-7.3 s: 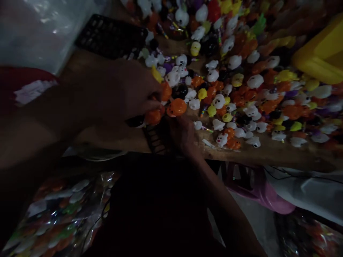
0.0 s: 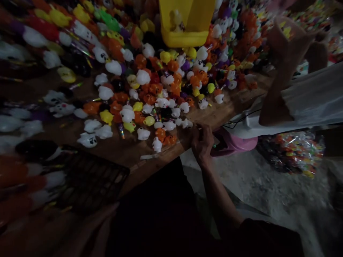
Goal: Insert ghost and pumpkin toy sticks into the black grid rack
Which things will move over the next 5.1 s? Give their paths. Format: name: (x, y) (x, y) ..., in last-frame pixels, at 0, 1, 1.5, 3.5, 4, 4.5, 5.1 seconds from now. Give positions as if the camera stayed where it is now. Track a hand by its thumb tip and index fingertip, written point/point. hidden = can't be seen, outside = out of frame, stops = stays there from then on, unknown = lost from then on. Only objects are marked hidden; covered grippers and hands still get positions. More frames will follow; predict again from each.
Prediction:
white ghost toy stick with red mouth: hidden hidden hidden (112, 127) (152, 170) (64, 213) (85, 193)
left hand: (128, 182)/(126, 172) (176, 149)/(170, 135) (154, 132)/(157, 125) (137, 132)/(140, 126) (168, 171)/(168, 152) (116, 188)/(131, 180) (125, 192)/(124, 166)
right hand: (198, 130)/(195, 126) (182, 109)/(184, 99) (157, 97)/(158, 87) (143, 142)/(137, 138) (150, 75)/(153, 75) (139, 140)/(140, 136) (126, 190)/(117, 189)

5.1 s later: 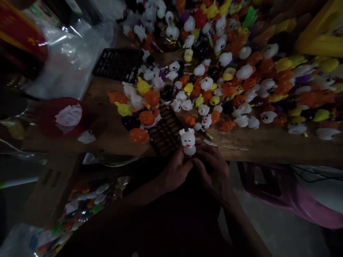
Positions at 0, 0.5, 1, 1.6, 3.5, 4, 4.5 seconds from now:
white ghost toy stick with red mouth: (188, 140) (204, 132) (186, 124) (194, 129) (152, 123) stops
orange pumpkin toy stick with white collar: (189, 120) (189, 120) (189, 120) (189, 120) (169, 119) (150, 115) (143, 114)
left hand: (196, 159)/(200, 140) (182, 168)/(182, 141) (129, 124)/(133, 118) (147, 126)/(144, 107) (139, 126)/(150, 102) unknown
right hand: (196, 158)/(191, 152) (191, 150)/(190, 145) (177, 136)/(178, 136) (182, 134)/(180, 129) (178, 121)/(176, 123) (158, 111)/(152, 109) (158, 112)/(154, 111)

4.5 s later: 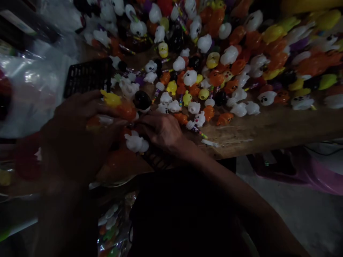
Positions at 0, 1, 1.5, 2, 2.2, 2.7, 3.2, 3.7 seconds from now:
white ghost toy stick with red mouth: (137, 143) (137, 143) (137, 143) (141, 142) (144, 140) (173, 125) (146, 114) (144, 118)
orange pumpkin toy stick with white collar: (128, 131) (182, 117) (179, 114) stops
right hand: (142, 125)/(139, 125) (195, 132)/(193, 131) (155, 143)/(156, 142) (150, 145)/(150, 149) (149, 145)/(152, 149) (163, 133)/(162, 133) (150, 125)/(150, 130) (151, 127)/(152, 133)

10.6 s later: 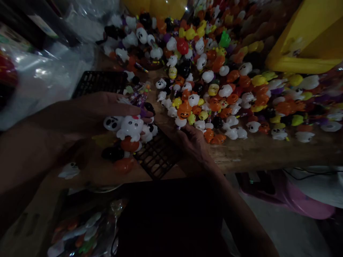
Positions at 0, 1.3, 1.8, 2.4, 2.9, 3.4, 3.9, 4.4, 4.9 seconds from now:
orange pumpkin toy stick with white collar: (184, 113) (158, 123) (156, 123) (153, 122) stops
white skull-faced ghost toy stick: hidden (106, 112) (117, 143) (91, 239) (115, 212) (149, 193) (140, 176) (139, 175) (144, 169)
white ghost toy stick with purple collar: hidden (137, 113) (148, 147) (183, 142) (152, 159) (132, 156) (128, 160) (130, 156) (131, 155)
right hand: (178, 130)/(174, 132) (159, 131)/(158, 136) (176, 125)/(155, 101) (191, 148)/(192, 151) (165, 163)/(160, 159) (138, 158)/(128, 155) (125, 161)/(118, 156) (134, 164)/(131, 161) (166, 161)/(159, 159)

